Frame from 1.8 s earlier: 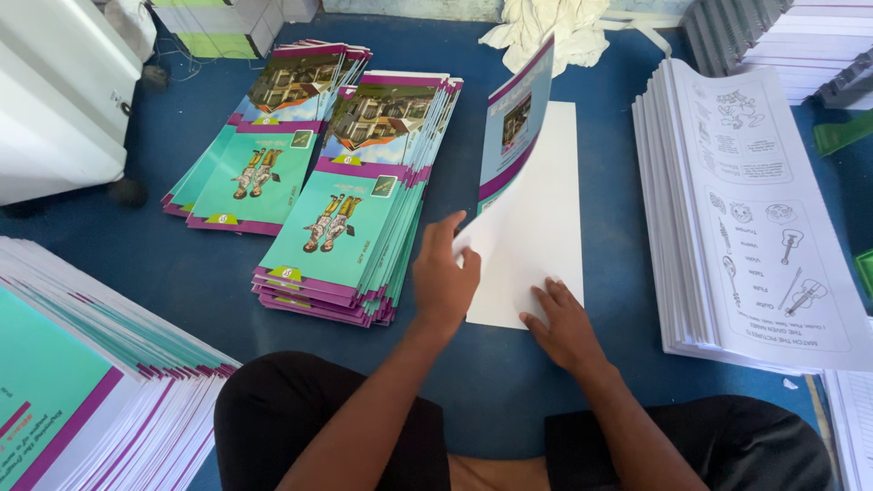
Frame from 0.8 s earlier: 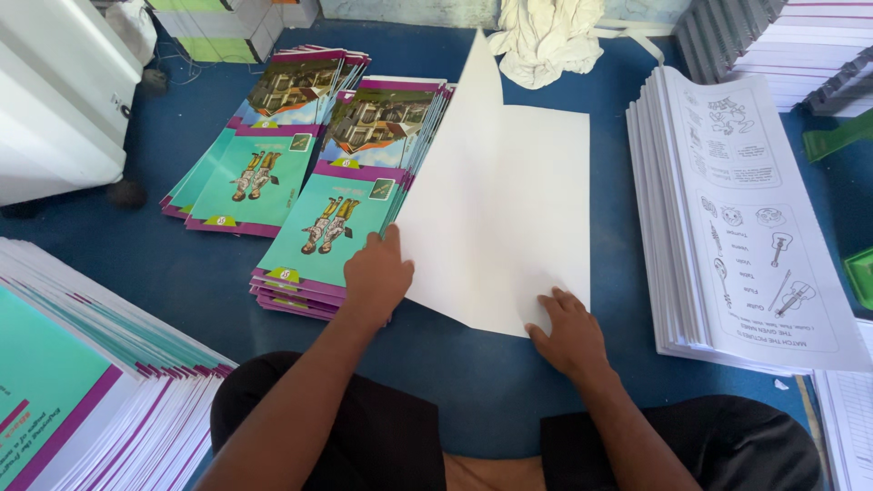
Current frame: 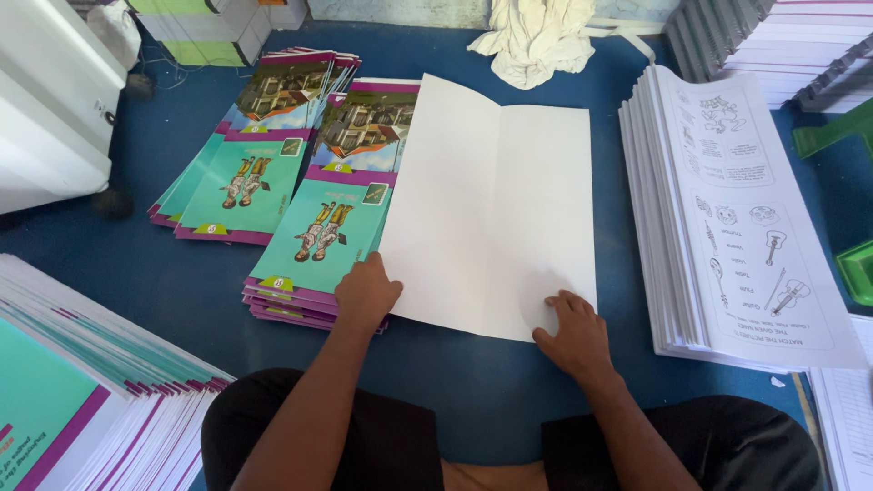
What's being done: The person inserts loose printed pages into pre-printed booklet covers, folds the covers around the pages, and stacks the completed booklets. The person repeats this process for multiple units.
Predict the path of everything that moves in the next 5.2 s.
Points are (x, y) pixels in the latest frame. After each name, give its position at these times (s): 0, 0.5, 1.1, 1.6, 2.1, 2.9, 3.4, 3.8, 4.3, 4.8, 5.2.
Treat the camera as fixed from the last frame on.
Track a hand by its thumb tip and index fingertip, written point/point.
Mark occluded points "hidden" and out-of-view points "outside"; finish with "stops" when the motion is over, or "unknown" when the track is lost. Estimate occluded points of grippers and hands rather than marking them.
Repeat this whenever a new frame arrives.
bundle of white printed pages: (749, 218) (749, 218) (749, 218) (742, 218) (734, 224) (702, 226) (689, 226) (688, 226) (693, 225) (681, 222) (627, 204)
left hand: (395, 285)/(374, 268) (390, 278)/(375, 247) (400, 275)/(378, 246) (400, 274)/(376, 245) (399, 272)/(378, 243) (404, 270)/(381, 242) (403, 271)/(381, 242) (402, 272)/(380, 242) (400, 272)/(383, 240) (407, 260)/(398, 224) (413, 255)/(409, 218)
right hand: (540, 335)/(552, 299) (554, 302)/(560, 284) (679, 242)/(691, 231) (693, 250)/(702, 236) (681, 250)/(687, 243) (701, 265)/(753, 283) (697, 268)/(733, 281) (697, 268)/(733, 283) (714, 259)/(735, 278) (721, 254)/(719, 249) (662, 231)/(659, 225)

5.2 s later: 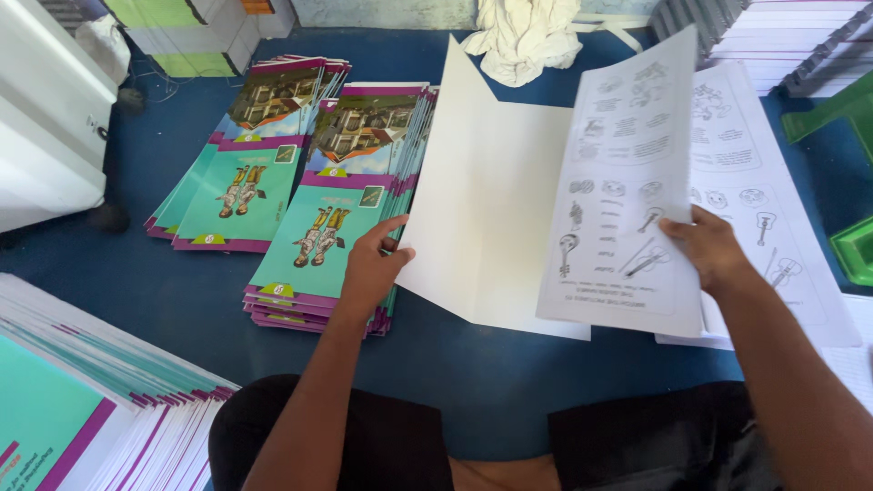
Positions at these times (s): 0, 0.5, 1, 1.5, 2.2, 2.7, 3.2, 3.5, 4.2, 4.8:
teal and purple booklet cover: (486, 211) (479, 208) (472, 237) (483, 197) (518, 184) (537, 195) (537, 205) (530, 206) (525, 221) (538, 210)
bundle of white printed pages: (625, 194) (552, 207) (539, 202) (540, 203) (575, 213) (574, 337) hidden hidden hidden hidden
left hand: (413, 253)/(408, 217) (434, 249)/(427, 222) (466, 243)/(470, 227) (475, 246)/(479, 230) (486, 275)/(487, 259) (481, 303)/(496, 278) (486, 295)/(482, 267) (482, 273)/(477, 268) (477, 281)/(478, 278) (485, 301)/(483, 294)
right hand: (662, 220)/(658, 214) (588, 233)/(588, 223) (572, 226)/(568, 219) (568, 229)/(567, 222) (570, 231)/(570, 224) (601, 208)/(575, 222) (568, 242)/(566, 236) (564, 243)/(561, 242) (558, 254)/(563, 252) (566, 234)/(568, 221)

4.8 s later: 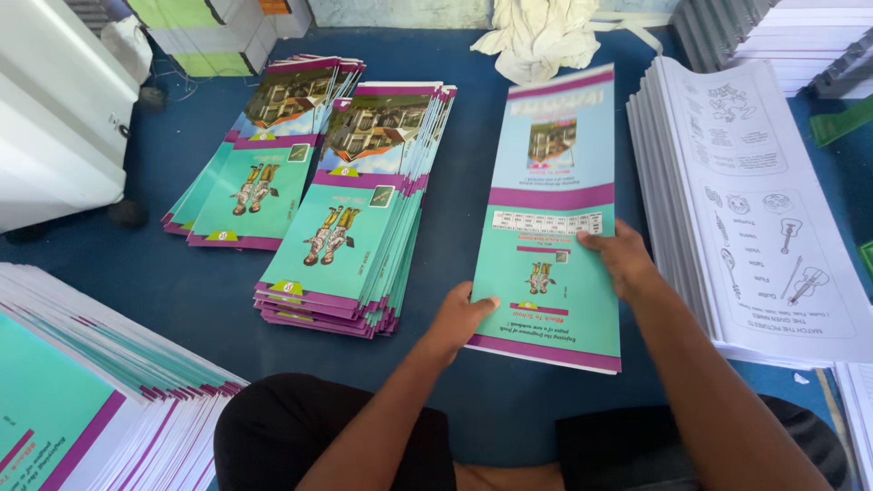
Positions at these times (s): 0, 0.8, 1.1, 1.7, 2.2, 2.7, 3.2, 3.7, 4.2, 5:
teal and purple booklet cover: (551, 211) (532, 168) (545, 160) (563, 163) (564, 165) (566, 164) (559, 154) (475, 138) (318, 134) outside
left hand: (495, 301)/(493, 294) (477, 168)/(478, 156) (492, 168)/(492, 151) (508, 180)/(509, 164) (508, 183)/(508, 171) (512, 185)/(511, 168) (502, 167)/(507, 156) (421, 150)/(422, 141) (236, 126)/(242, 116) outside
right hand: (578, 235)/(580, 223) (573, 220)/(572, 198) (583, 200)/(589, 175) (604, 181)/(618, 139) (602, 182)/(615, 145) (601, 182)/(621, 143) (597, 217)/(607, 179) (564, 279)/(559, 258) (452, 271)/(444, 240) (169, 344)/(164, 306)

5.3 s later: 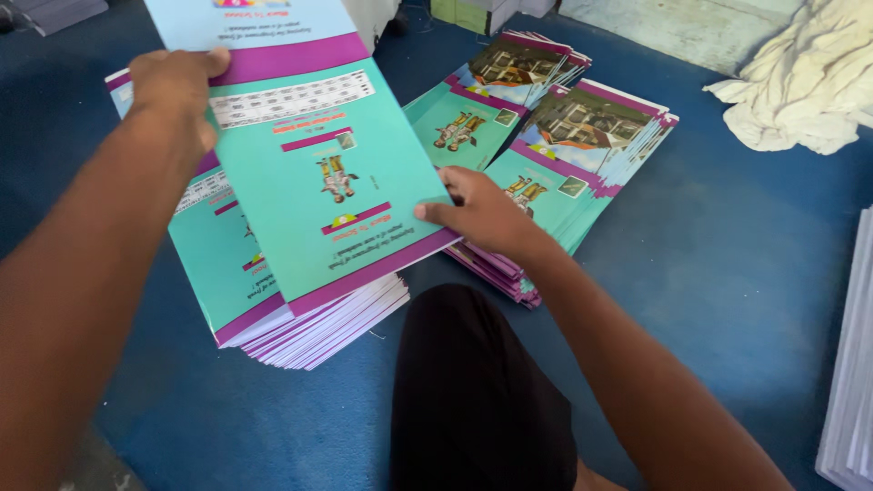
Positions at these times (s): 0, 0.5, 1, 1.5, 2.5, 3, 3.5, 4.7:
teal and purple booklet cover: (293, 93) (217, 139) (231, 167) (231, 173) (262, 199) stops
left hand: (222, 54)/(193, 57) (142, 114)/(132, 116) (172, 151)/(160, 147) (175, 159)/(164, 156) (200, 157)/(131, 117) (425, 97)/(416, 61) (592, 204)/(593, 180) (574, 255)/(552, 215)
right hand: (416, 211)/(420, 195) (328, 227)/(341, 211) (329, 236)/(349, 218) (328, 237)/(349, 209) (378, 198)/(395, 184) (563, 216)/(563, 211) (682, 303)/(686, 298) (736, 363)/(740, 347)

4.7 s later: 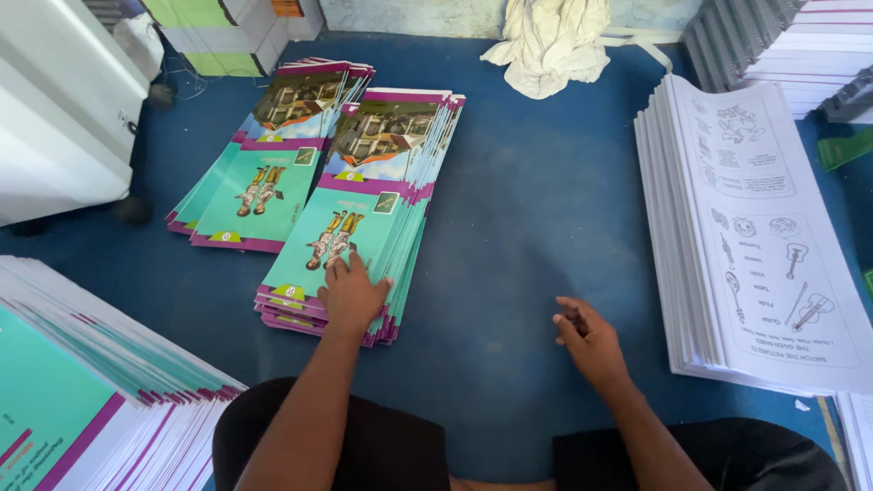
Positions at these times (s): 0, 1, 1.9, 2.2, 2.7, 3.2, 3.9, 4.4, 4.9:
teal and purple booklet cover: (357, 198) (374, 197) (527, 159) (552, 189) (525, 229) (536, 233) (549, 233) stops
left hand: (388, 281)/(351, 251) (395, 274)/(385, 244) (475, 241)/(472, 226) (497, 253)/(506, 246) (478, 283)/(489, 286) (486, 301)/(489, 293) (502, 326)/(488, 289) stops
right hand: (557, 318)/(558, 299) (557, 322)/(559, 301) (560, 320)/(562, 300) (581, 299)/(560, 313) (570, 314)/(576, 303) (585, 316)/(600, 303) (595, 318)/(615, 304) (592, 316)/(629, 304) (587, 315)/(619, 304)

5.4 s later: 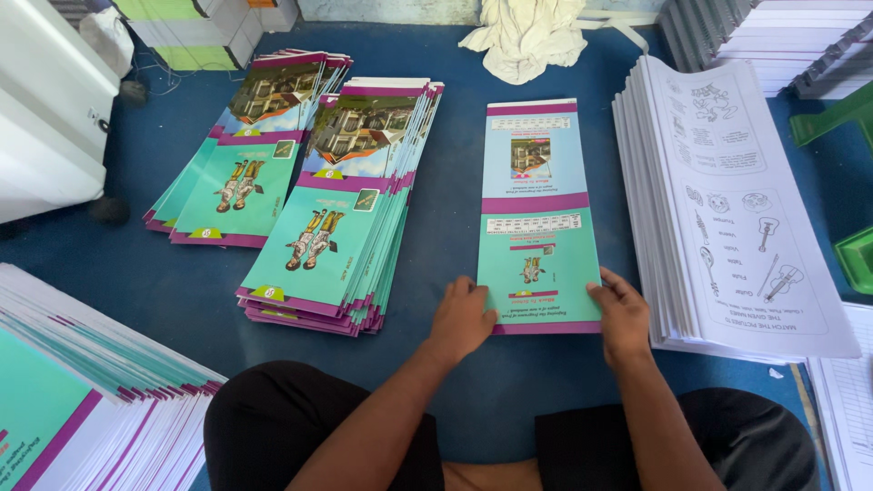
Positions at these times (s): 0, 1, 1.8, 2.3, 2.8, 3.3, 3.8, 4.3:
teal and purple booklet cover: (535, 214) (530, 219) (516, 218) (501, 217) (492, 225) stops
left hand: (500, 313)/(486, 290) (519, 296)/(519, 289) (443, 277)/(426, 214) (431, 273)/(420, 228) (395, 277)/(384, 250) (398, 276)/(391, 239) (401, 276)/(398, 239) (404, 274)/(402, 238)
right hand: (591, 285)/(597, 270) (594, 285)/(584, 288) (580, 299)/(588, 287) (587, 301)/(594, 283) (598, 306)/(616, 284) (586, 313)/(600, 289) (586, 285)/(603, 259) (680, 235)/(697, 224)

